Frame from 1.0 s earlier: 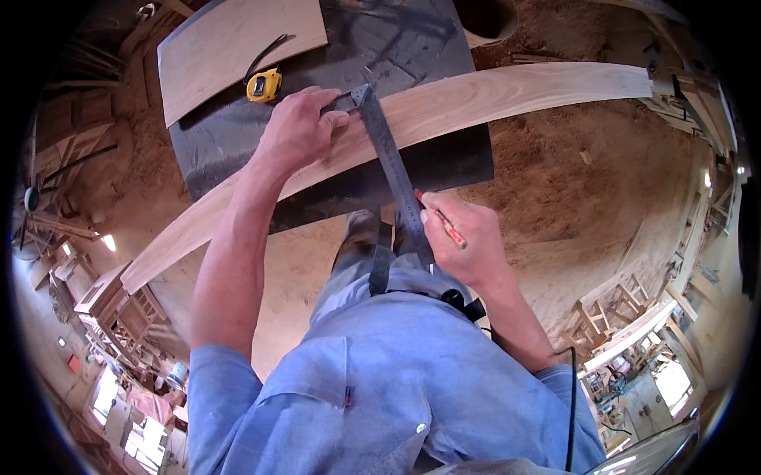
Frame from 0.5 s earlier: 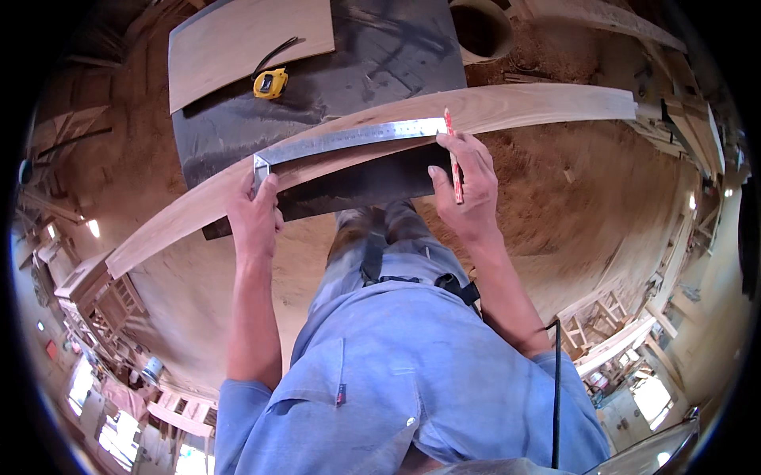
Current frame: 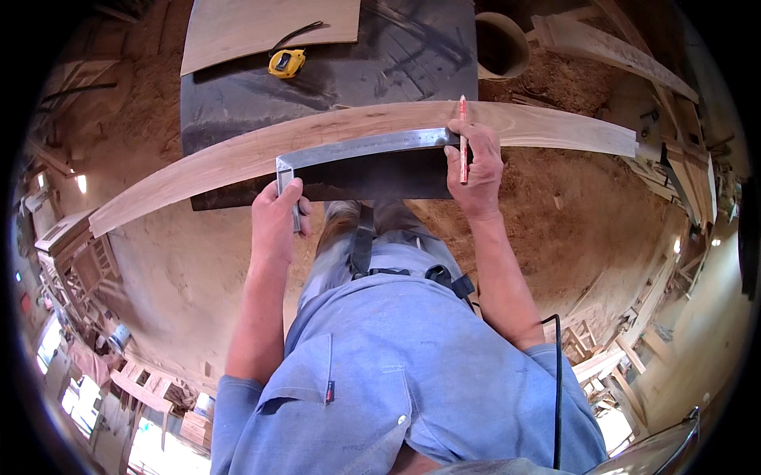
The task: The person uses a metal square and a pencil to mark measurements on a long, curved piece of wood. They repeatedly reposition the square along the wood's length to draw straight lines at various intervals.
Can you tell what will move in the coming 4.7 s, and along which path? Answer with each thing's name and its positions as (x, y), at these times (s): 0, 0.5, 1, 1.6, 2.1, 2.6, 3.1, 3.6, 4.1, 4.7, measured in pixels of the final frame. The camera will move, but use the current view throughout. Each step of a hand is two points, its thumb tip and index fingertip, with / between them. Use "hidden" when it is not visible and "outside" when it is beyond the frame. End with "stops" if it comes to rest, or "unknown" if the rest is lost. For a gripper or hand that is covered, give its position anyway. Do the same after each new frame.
red carpenter pencil: (463, 140) (468, 141) (471, 141) (471, 140) (472, 139) (474, 138) (484, 111) (455, 108) stops
left hand: (298, 178)/(300, 190) (299, 161)/(304, 177) (298, 161)/(303, 177) stops
right hand: (455, 150)/(456, 123) (458, 148)/(460, 126) (457, 145)/(462, 126) (457, 146)/(462, 124) (457, 146)/(462, 124) (456, 145)/(462, 124) (468, 107)/(462, 112) (423, 111)/(423, 120) stops

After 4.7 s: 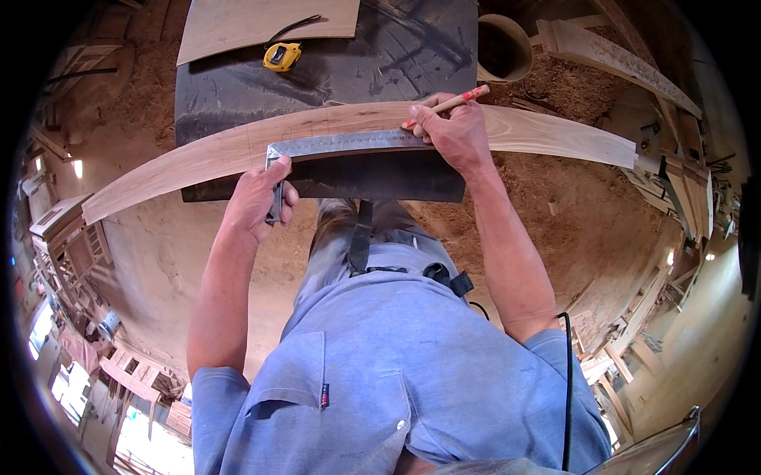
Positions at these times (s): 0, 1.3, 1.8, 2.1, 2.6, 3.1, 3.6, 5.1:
metal try square: (341, 141) (342, 140) (342, 140) (343, 140) (343, 140) (343, 139) (343, 146) (383, 147)
red carpenter pencil: (446, 106) (453, 147) (456, 148) (456, 149) (456, 149) (456, 148) (454, 203) (444, 218)
left hand: (285, 151)/(290, 171) (285, 150)/(290, 169) (285, 152)/(289, 172) (284, 153)/(288, 173) (284, 151)/(290, 169) (284, 153)/(288, 171) (279, 147)/(268, 138) (357, 102)/(362, 77)
right hand: (413, 108)/(413, 117) (432, 147)/(439, 125) (433, 146)/(439, 128) (434, 145)/(440, 128) (433, 144)/(439, 128) (432, 144)/(438, 129) (436, 192)/(442, 182) (433, 203)/(435, 190)

